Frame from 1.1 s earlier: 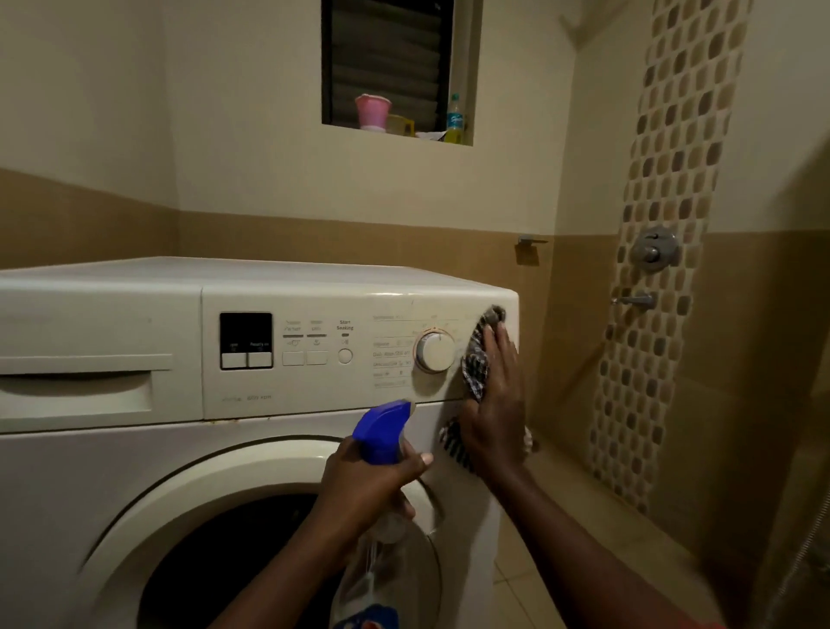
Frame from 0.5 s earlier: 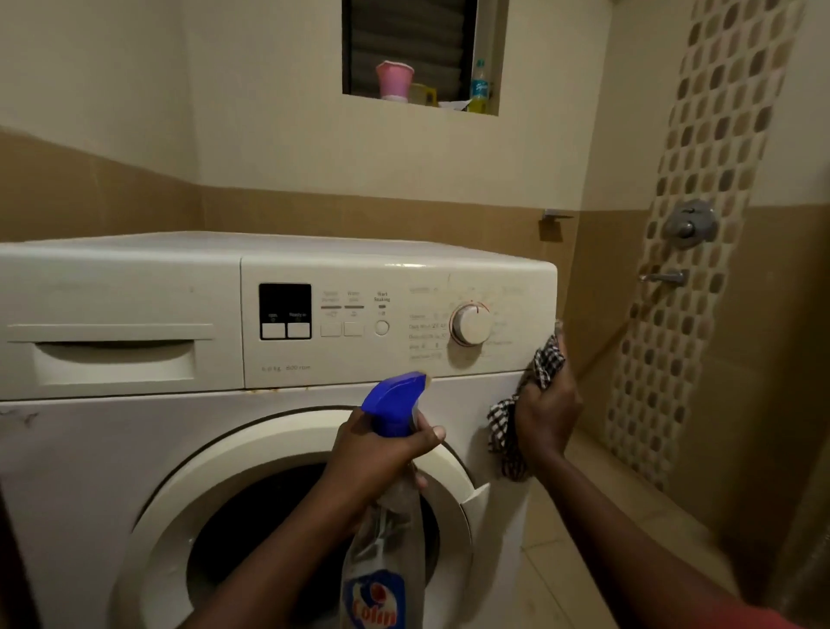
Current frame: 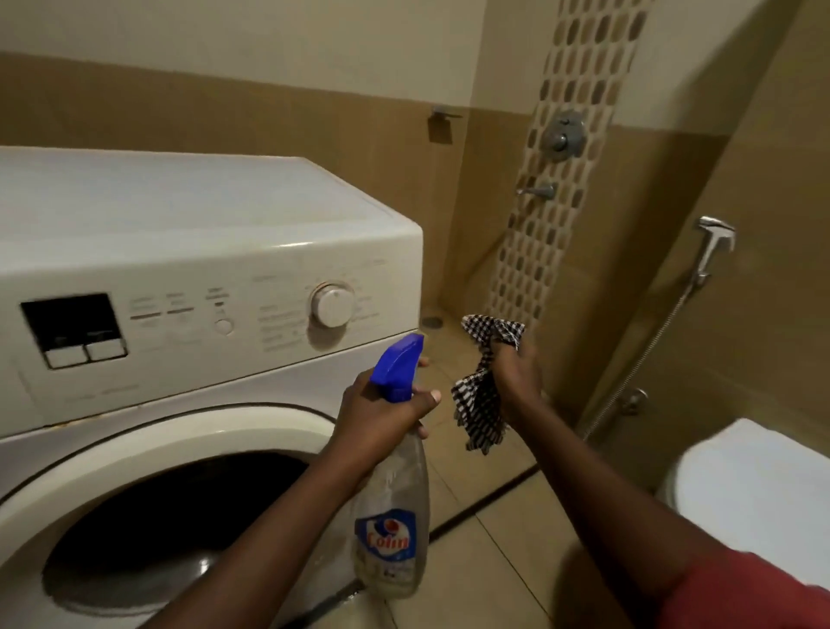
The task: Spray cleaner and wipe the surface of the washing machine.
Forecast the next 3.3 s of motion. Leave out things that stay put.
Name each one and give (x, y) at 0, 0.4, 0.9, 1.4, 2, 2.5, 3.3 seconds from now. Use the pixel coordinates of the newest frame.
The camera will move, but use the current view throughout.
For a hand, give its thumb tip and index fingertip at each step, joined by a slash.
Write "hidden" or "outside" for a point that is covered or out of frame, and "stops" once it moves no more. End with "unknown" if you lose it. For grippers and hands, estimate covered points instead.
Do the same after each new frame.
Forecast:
clear spray bottle with blue nozzle: (393, 473) (510, 380) (826, 261) outside outside outside (826, 449)
black and white checkered cloth: (484, 379) (651, 317) outside outside outside outside outside
left hand: (437, 389)/(429, 362) (569, 296)/(544, 276) outside outside outside outside outside/(828, 433)
right hand: (498, 345)/(492, 331) (674, 286)/(658, 250) outside outside outside (828, 540)/(791, 489) outside

